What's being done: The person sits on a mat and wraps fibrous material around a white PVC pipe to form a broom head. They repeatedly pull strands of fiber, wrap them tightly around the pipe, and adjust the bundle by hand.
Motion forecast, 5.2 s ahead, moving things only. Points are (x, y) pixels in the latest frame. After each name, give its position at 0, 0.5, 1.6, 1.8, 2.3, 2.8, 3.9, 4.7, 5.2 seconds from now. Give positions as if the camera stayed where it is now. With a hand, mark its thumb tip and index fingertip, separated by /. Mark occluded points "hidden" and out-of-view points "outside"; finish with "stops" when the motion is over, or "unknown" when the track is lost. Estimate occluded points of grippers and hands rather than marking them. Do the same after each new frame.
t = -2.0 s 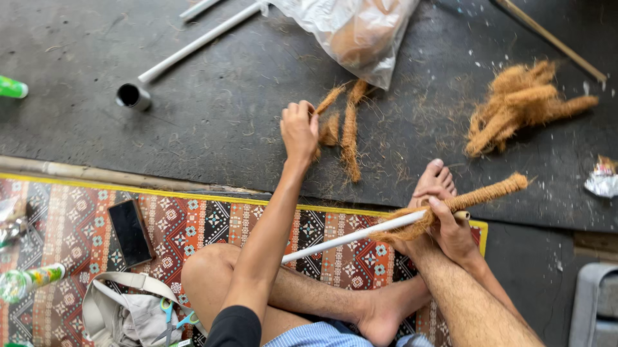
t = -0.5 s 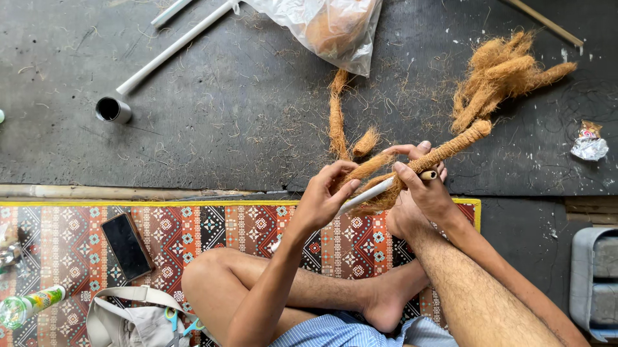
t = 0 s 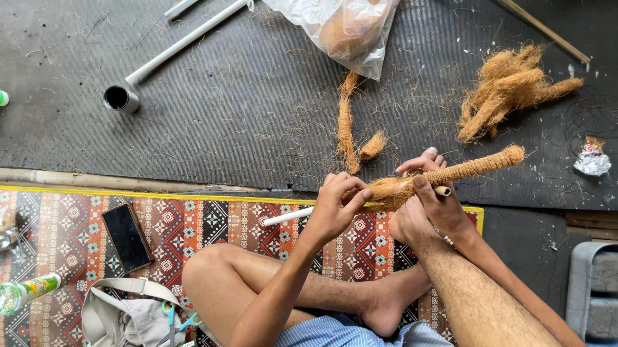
white PVC pipe wrapped in coconut fiber: (404, 185) (405, 184) (408, 193) (408, 194) (405, 191) (412, 186) (412, 180) (401, 199) (430, 198)
small bamboo thread spool: (441, 192) (443, 192) (458, 192) (454, 198) (452, 195) (452, 195) (431, 187) (430, 205) (469, 207)
short tuft of coconut fiber: (384, 186) (382, 186) (399, 193) (400, 193) (404, 192) (383, 181) (394, 175) (345, 200) (293, 202)
left hand: (371, 193)/(366, 196) (388, 190)/(369, 190) (406, 202)/(399, 178) (409, 201)/(406, 193) (400, 198)/(401, 175) (373, 177)/(371, 169) (392, 177)/(400, 158) (340, 167)/(347, 178) (281, 163)/(288, 175)
right hand: (415, 174)/(401, 173) (416, 180)/(400, 177) (417, 183)/(415, 185) (414, 185)/(414, 187) (423, 199)/(405, 172) (411, 188)/(411, 179) (393, 185)/(393, 189) (386, 201)/(393, 196) (420, 197)/(419, 191)

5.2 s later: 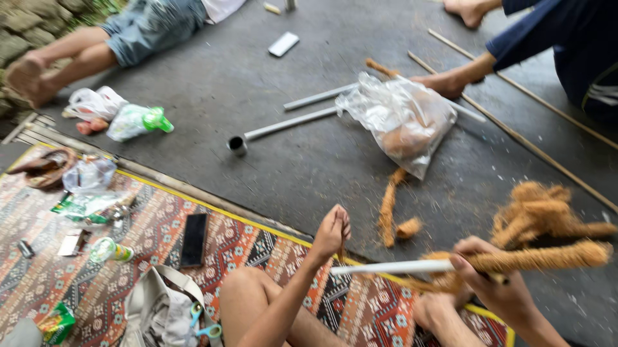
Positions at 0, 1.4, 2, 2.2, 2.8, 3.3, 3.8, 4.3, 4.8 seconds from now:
white PVC pipe wrapped in coconut fiber: (464, 263) (447, 252) (441, 244) (439, 240) (449, 243) (437, 244) (436, 240) (435, 241) (426, 239)
small bamboo thread spool: (498, 279) (483, 265) (473, 259) (470, 253) (470, 258) (457, 260) (465, 261) (468, 263) (444, 261)
short tuft of coconut fiber: (342, 243) hidden (334, 214) (345, 193) (391, 212) (411, 231) (402, 227) (402, 228) (405, 232)
left hand: (342, 209)/(344, 220) (329, 196)/(337, 204) (330, 197)/(343, 191) (349, 201)/(349, 172) (397, 218)/(395, 201) (409, 237)/(405, 223) (404, 233)/(406, 218) (402, 231)/(409, 222) (401, 230)/(410, 223)
right hand: (454, 260)/(455, 256) (442, 250)/(446, 251) (433, 240)/(432, 239) (430, 235)/(431, 236) (434, 240)/(439, 226) (421, 241)/(429, 236) (428, 242)/(433, 239) (430, 243)/(435, 239) (414, 252)/(419, 231)

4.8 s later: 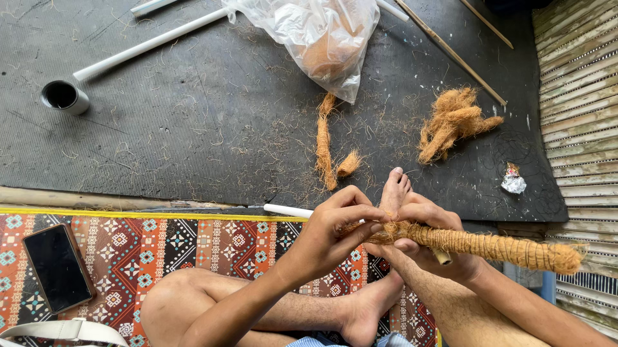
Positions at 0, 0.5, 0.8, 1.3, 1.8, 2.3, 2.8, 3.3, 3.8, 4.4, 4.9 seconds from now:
white PVC pipe wrapped in coconut fiber: (413, 233) (395, 236) (382, 234) (383, 236) (385, 215) (422, 203) (408, 204) (398, 203) (391, 210) (421, 221) (433, 218)
small bamboo thread spool: (440, 256) (438, 259) hidden hidden hidden (482, 236) (460, 233) (448, 225) (437, 228) (463, 233) (477, 229)
short tuft of coconut fiber: (386, 230) hidden hidden hidden (375, 216) (379, 192) (366, 195) (358, 197) (353, 207) (381, 217) (395, 216)
left hand: (379, 228)/(389, 217) (381, 244)/(378, 227) (379, 245)/(372, 233) (379, 240)/(373, 228) (352, 228)/(348, 203) (334, 183)/(334, 169) (337, 187)/(332, 182) (246, 124)/(215, 86) (211, 141)/(184, 110) (275, 154)/(266, 133) (393, 164)/(395, 165)
right hand: (401, 252)/(397, 221) (396, 245)/(394, 221) (394, 237)/(391, 220) (389, 244)/(380, 228) (420, 208)/(420, 203) (436, 207)/(437, 199) (416, 207)/(417, 206) (406, 201)/(405, 204) (396, 208)/(396, 210) (425, 214)/(418, 217) (439, 217)/(436, 220)

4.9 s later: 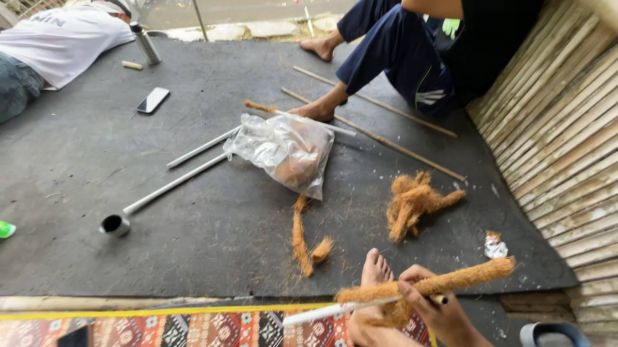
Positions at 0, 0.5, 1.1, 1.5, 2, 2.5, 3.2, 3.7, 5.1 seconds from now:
white PVC pipe wrapped in coconut fiber: (398, 293) (386, 294) (397, 313) (386, 292) (372, 283) (369, 282) (360, 275) (386, 276) (353, 282)
small bamboo thread spool: (439, 300) (440, 318) outside (437, 310) (418, 298) (417, 295) (410, 269) (418, 272) (370, 275)
short tuft of coconut fiber: (363, 294) (347, 278) (354, 284) (359, 288) (329, 272) (332, 276) (334, 266) (349, 276) hidden
long strand of coconut fiber: (298, 239) (298, 239) (298, 239) (298, 239) (298, 239) (298, 239) (298, 239) (298, 239) (325, 259)
left hand: (376, 252)/(387, 255) (326, 302)/(322, 284) (377, 313)/(380, 295) (351, 297)/(344, 283) (357, 318)/(353, 286) (371, 324)/(357, 291) (332, 288)/(326, 282) (275, 294)/(271, 283) (333, 264)/(327, 258)
right hand: (402, 291)/(402, 295) (383, 316)/(388, 307) (391, 330)/(391, 312) (394, 291)/(392, 287) (378, 280)/(378, 279) (380, 277)/(380, 277) (379, 252)/(379, 263) (387, 259)/(388, 266) (340, 277)/(345, 283)

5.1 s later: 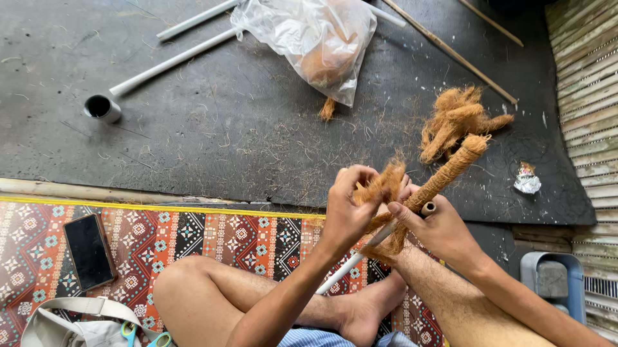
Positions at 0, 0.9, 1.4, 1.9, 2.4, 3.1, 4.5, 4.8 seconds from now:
white PVC pipe wrapped in coconut fiber: (406, 212) (408, 210) (397, 223) (401, 219) (400, 216) (398, 216) (390, 220) (391, 218)
small bamboo thread spool: (429, 208) (443, 215) (425, 225) (424, 223) stops
long strand of coconut fiber: (380, 185) (383, 226) (362, 211) (366, 208) (366, 205) (367, 209) (359, 207) (360, 205)
left hand: (385, 191)/(376, 182) (374, 231)/(369, 222) (378, 221)/(359, 205) (355, 199)/(355, 202) (355, 203)/(355, 198) (369, 215)/(368, 204) (335, 197)/(344, 197) (334, 197)/(342, 197)
right hand: (392, 206)/(394, 212) (404, 209)/(403, 210) (384, 228)/(386, 221) (386, 221)/(380, 216) (386, 215)/(376, 209) (382, 215)/(373, 208) (383, 209)/(377, 217) (383, 206)/(380, 216)

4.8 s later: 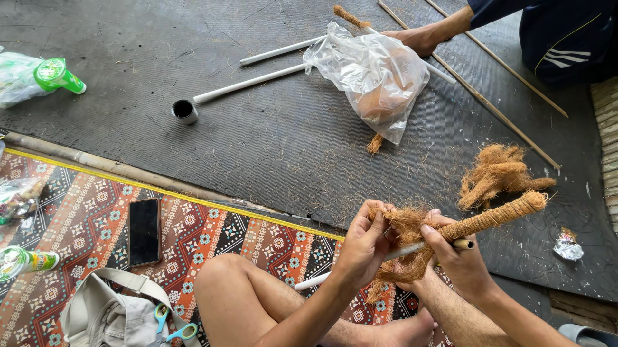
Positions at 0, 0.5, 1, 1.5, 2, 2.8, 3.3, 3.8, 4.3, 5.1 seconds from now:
white PVC pipe wrapped in coconut fiber: (430, 241) (437, 240) (444, 236) (445, 233) (449, 234) (444, 235) (441, 236) stops
small bamboo thread spool: (464, 245) (464, 246) (475, 243) (472, 237) (477, 239) (469, 238) (470, 239) (468, 242) (471, 239) (476, 233)
long strand of coconut fiber: (404, 222) (406, 230) (415, 223) (416, 224) (419, 228) (421, 223) (419, 225) (417, 225) (419, 226) (416, 232)
left hand: (381, 210)/(388, 212) (395, 215)/(398, 224) (410, 219)/(408, 214) (402, 216)/(408, 210) (422, 235)/(411, 221) (410, 226)/(421, 216) (403, 227)/(409, 232) (406, 220)/(410, 219) (409, 225)/(424, 218) (413, 235)/(408, 225)
right hand: (424, 228)/(419, 238) (426, 231)/(420, 235) (435, 225)/(428, 230) (435, 226)/(436, 236) (438, 227)/(437, 234) (431, 228)/(425, 224) (430, 230)/(422, 231) (426, 233)/(423, 227) (430, 231)/(425, 231) (441, 221)/(433, 220)

